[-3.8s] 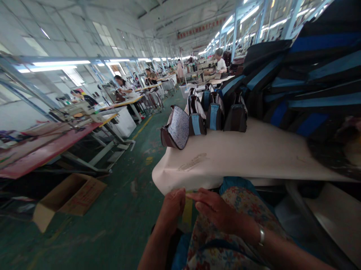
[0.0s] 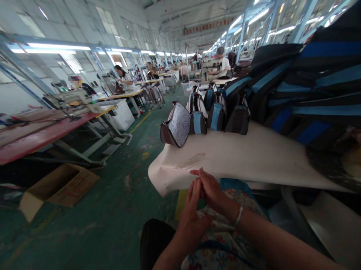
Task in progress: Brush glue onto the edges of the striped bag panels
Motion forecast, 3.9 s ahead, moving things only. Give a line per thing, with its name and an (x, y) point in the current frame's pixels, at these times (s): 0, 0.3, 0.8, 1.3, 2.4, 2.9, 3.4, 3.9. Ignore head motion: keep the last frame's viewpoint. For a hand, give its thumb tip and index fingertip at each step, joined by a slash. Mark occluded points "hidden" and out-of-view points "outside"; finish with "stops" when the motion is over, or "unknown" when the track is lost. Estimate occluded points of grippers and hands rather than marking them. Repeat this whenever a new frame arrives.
left hand: (201, 219)/(199, 183) (200, 215)/(192, 183) (189, 211)/(197, 189) (201, 225)/(211, 202) (199, 229)/(212, 221) (167, 188)/(199, 180) unknown
right hand: (203, 170)/(192, 174) (191, 192)/(193, 200) (202, 189)/(194, 179) (189, 189)/(194, 200) (181, 212)/(188, 225) (210, 172)/(194, 178) unknown

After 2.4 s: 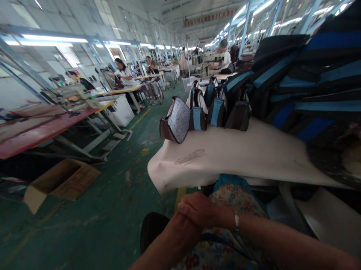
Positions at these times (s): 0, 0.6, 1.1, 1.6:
left hand: (196, 221)/(209, 214) (164, 182)/(197, 175) unknown
right hand: (179, 205)/(186, 217) (208, 166)/(192, 173) unknown

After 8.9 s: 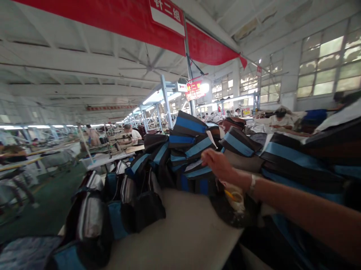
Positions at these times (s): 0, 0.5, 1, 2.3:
black and blue bag panel with striped lining: (190, 124) (184, 123) (220, 225) outside
right hand: (204, 155)/(204, 160) (192, 118)/(196, 121) (230, 232)/(225, 213) outside

